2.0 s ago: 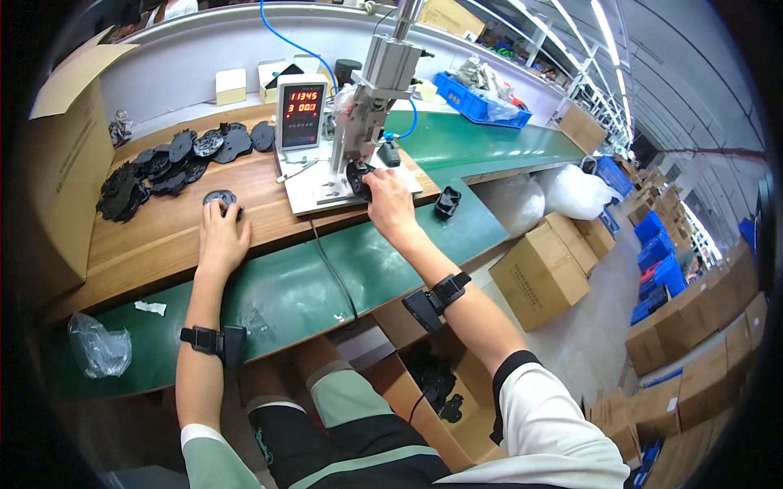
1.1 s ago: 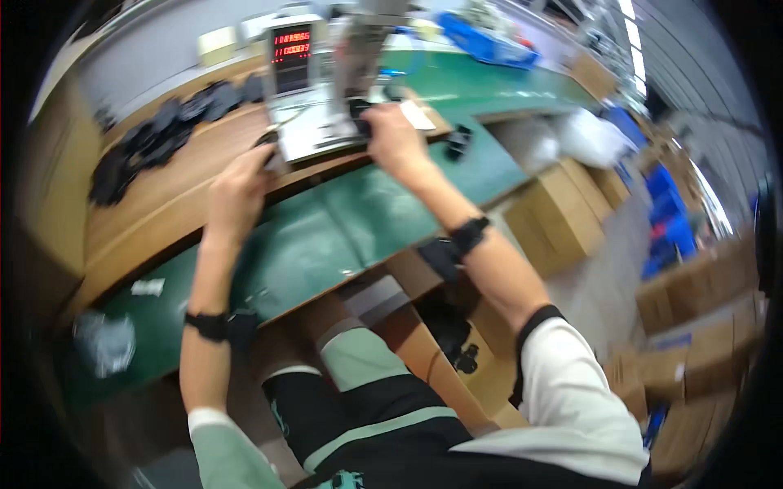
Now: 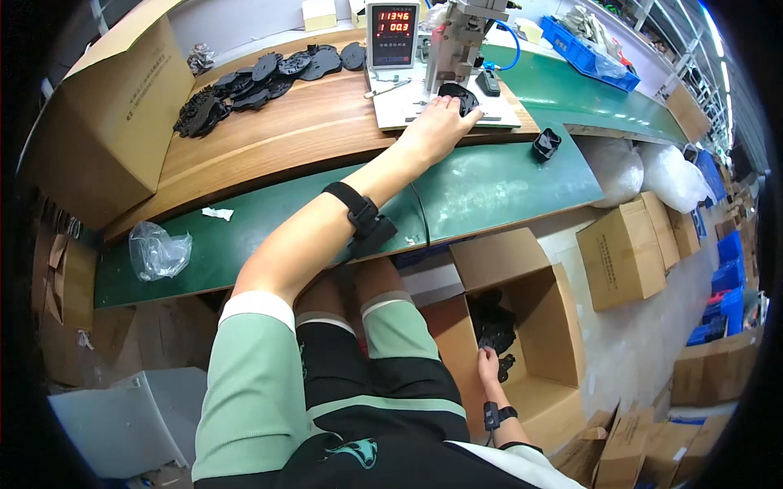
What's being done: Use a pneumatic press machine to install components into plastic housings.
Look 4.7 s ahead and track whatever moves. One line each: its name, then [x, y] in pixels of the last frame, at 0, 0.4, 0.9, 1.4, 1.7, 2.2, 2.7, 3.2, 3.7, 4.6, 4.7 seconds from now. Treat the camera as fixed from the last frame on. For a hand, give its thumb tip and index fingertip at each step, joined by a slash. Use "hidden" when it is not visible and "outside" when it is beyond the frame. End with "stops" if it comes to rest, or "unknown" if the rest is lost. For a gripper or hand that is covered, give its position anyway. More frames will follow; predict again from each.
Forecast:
black plastic housing plate: [458, 99] [463, 100] [448, 101] [449, 100] [452, 96] [450, 97] [510, 326] hidden hidden hidden hidden
pile of black plastic plates: [251, 88] [251, 88] [251, 88] [251, 88] [251, 88] [251, 88] [251, 88] [251, 88] [252, 95] [253, 110] [251, 108]
left hand: [451, 123]/[474, 105] [455, 120]/[491, 89] [405, 128]/[418, 99] [311, 144]/[299, 125] [310, 143]/[300, 125] [307, 141]/[297, 124] [309, 146]/[299, 129] [306, 151]/[293, 131] [221, 95]/[199, 84] [238, 109]/[231, 110] [231, 108]/[227, 115]
right hand: [482, 353]/[485, 347] [489, 168]/[497, 125] [463, 117]/[453, 97] [463, 115]/[453, 99] [464, 111]/[455, 94] [461, 112]/[452, 95] [510, 324]/[515, 311] [441, 293]/[431, 284] [303, 60]/[314, 38] [307, 97]/[313, 86] [306, 93]/[309, 83]

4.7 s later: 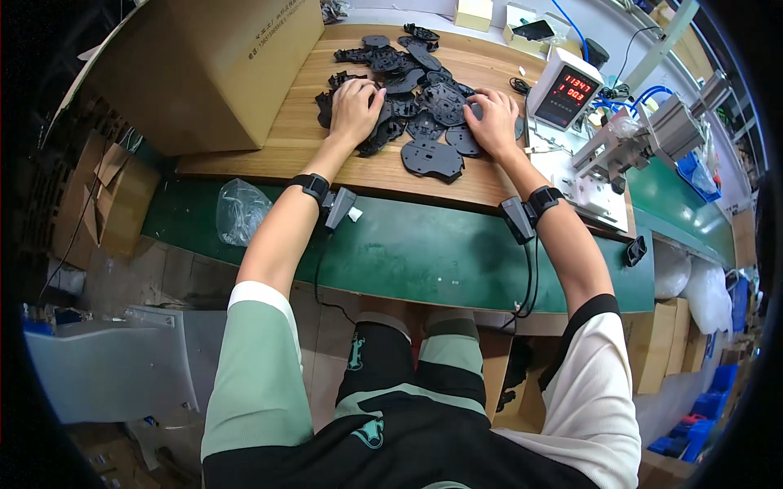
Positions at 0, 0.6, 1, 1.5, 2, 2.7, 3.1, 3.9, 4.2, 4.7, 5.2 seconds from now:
black plastic housing plate: [462, 139] [485, 180] [509, 215] [603, 194] [601, 191] [595, 192] [595, 194] [594, 190] [593, 188] [564, 351] hidden
black plastic housing plate: hidden [490, 135] [503, 160] [518, 179] [511, 182] [510, 181] [510, 181] [509, 166] [540, 172] [595, 189] [598, 191]
left hand: [382, 88]/[372, 91] [489, 144]/[491, 125] [486, 168]/[506, 156] [503, 189]/[518, 175] [498, 191]/[520, 172] [498, 191]/[518, 175] [506, 186]/[523, 170] [497, 175]/[512, 158] [519, 188]/[543, 177] [582, 210]/[603, 202] [585, 207]/[604, 202]
right hand: [465, 108]/[469, 98] [498, 159]/[501, 145] [520, 246]/[513, 226] [606, 214]/[602, 193] [606, 215]/[599, 192] [602, 215]/[597, 197] [601, 217]/[598, 198] [601, 218]/[597, 198] [604, 214]/[598, 194] [562, 364]/[571, 357] [508, 377]/[511, 374]

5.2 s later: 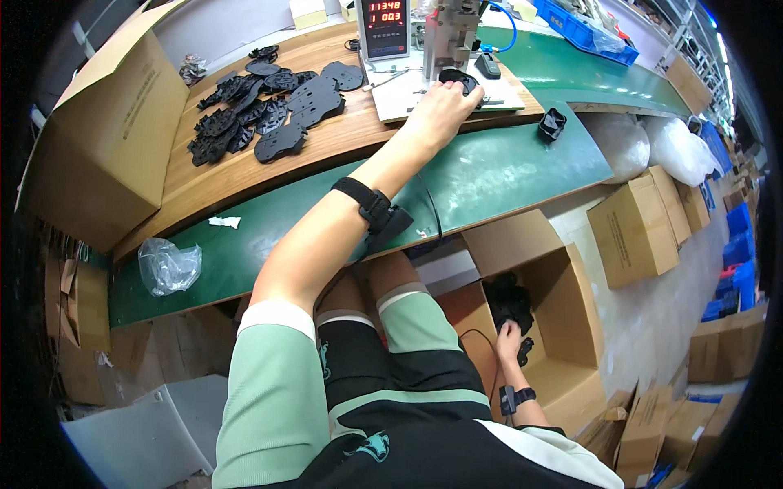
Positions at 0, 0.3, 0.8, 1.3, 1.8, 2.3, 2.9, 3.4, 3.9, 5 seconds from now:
black plastic housing plate: [459, 84] [449, 85] [460, 90] [454, 86] [448, 85] [539, 192] hidden hidden hidden hidden
black plastic housing plate: [280, 142] [280, 142] [280, 142] [291, 125] [308, 158] [460, 89] [461, 82] [451, 73] [451, 86] [457, 86]
black plastic housing plate: [317, 106] [317, 106] [317, 106] [317, 106] [317, 106] [317, 106] [317, 106] [317, 106] [319, 98] [345, 108]
left hand: [455, 107]/[473, 91] [442, 104]/[456, 75] [386, 120]/[395, 79] [297, 136]/[287, 105] [305, 178]/[321, 150] [458, 112]/[478, 96] [462, 101]/[471, 89] [437, 106]/[463, 66] [337, 120]/[329, 90] [354, 113]/[339, 95]
right hand: [505, 325]/[508, 321] [502, 190]/[504, 160] [476, 105]/[467, 91] [471, 104]/[460, 92] [467, 99]/[456, 90] [544, 204]/[545, 184] [503, 334]/[505, 328] [470, 117]/[468, 81] [466, 100]/[457, 95] [478, 100]/[463, 86]

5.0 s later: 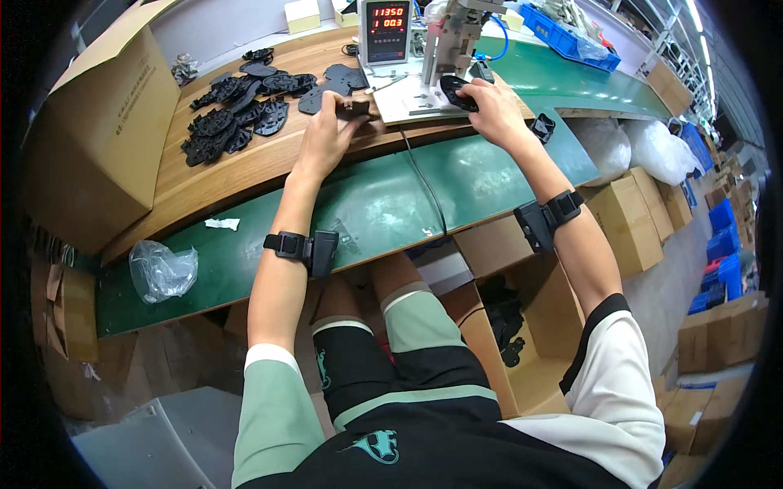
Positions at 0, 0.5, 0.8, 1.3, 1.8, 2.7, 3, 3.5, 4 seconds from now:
black plastic housing plate: [459, 93] [519, 323] hidden hidden hidden hidden hidden hidden hidden
black plastic housing plate: [352, 110] [436, 104] [460, 90] [462, 89] [454, 87] [454, 93] [458, 94] [472, 94] [521, 312]
black plastic housing plate: [321, 98] [321, 98] [321, 98] [321, 98] [321, 98] [336, 114] [347, 111] [415, 90] [456, 90]
left hand: [358, 116]/[345, 97] [425, 132]/[440, 112] [453, 109]/[465, 95] [453, 107]/[463, 90] [450, 113]/[462, 74] [340, 121]/[335, 101] [345, 123]/[349, 104] [401, 118]/[421, 101] [456, 113]/[464, 104]
right hand: [476, 107]/[463, 93] [518, 320]/[519, 311] [495, 351]/[497, 343] [504, 283]/[504, 270] [466, 114]/[458, 91] [472, 112]/[460, 97] [481, 113]/[467, 100] [486, 113]/[475, 95] [515, 313]/[518, 303]

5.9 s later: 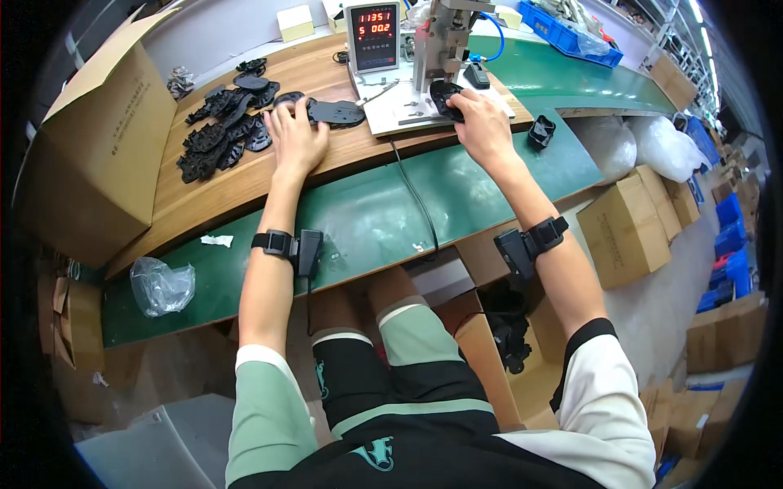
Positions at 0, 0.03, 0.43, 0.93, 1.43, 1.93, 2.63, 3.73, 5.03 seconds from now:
black plastic housing plate: [447, 100] [440, 98] [446, 100] [490, 116] [514, 328] hidden hidden hidden hidden
black plastic housing plate: [334, 114] [326, 114] [322, 112] [409, 99] [444, 93] [441, 90] [438, 95] [457, 92] hidden
black plastic housing plate: hidden hidden hidden [295, 115] [295, 115] [295, 115] [293, 109] [399, 96] [448, 93]
left hand: [318, 117]/[297, 94] [315, 113]/[292, 91] [318, 115]/[294, 106] [403, 123]/[421, 104] [446, 117]/[459, 104] [438, 115]/[469, 86] [304, 113]/[288, 83] [381, 123]/[401, 98] [439, 113]/[453, 74]
right hand: [455, 120]/[448, 104] [455, 119]/[447, 103] [459, 120]/[450, 104] [498, 129]/[498, 114] [510, 326]/[512, 318] [497, 283]/[496, 275] [460, 114]/[450, 99] [476, 105]/[470, 93] [470, 134]/[469, 99]

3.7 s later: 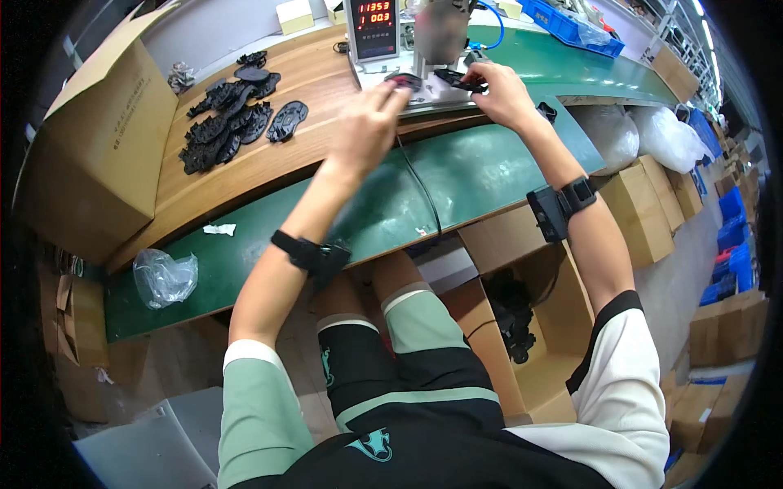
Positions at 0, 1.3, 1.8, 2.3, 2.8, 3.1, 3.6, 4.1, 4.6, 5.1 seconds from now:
black plastic housing plate: [403, 83] [450, 81] [440, 84] [445, 86] [442, 84] [490, 99] [514, 313] hidden hidden hidden
black plastic housing plate: [288, 120] [288, 120] [283, 118] [295, 149] [310, 144] [433, 93] [453, 79] [444, 81] [452, 89] [446, 86]
black plastic housing plate: hidden hidden hidden hidden hidden hidden [257, 122] [257, 122] [257, 122] [300, 150]
left hand: [384, 110]/[404, 86] [441, 101]/[455, 63] [295, 137]/[283, 124] [295, 180]/[304, 154] [305, 171]/[318, 144] [424, 120]/[443, 98] [448, 103]/[459, 93] [440, 100]/[455, 82] [373, 113]/[370, 73] [316, 164]/[304, 136]
right hand: [478, 93]/[471, 81] [472, 121]/[471, 86] [456, 103]/[444, 87] [459, 105]/[448, 89] [457, 98]/[447, 87] [494, 108]/[487, 87] [512, 312]/[513, 302] [508, 200]/[510, 173] [471, 106]/[459, 90] [469, 103]/[457, 88]

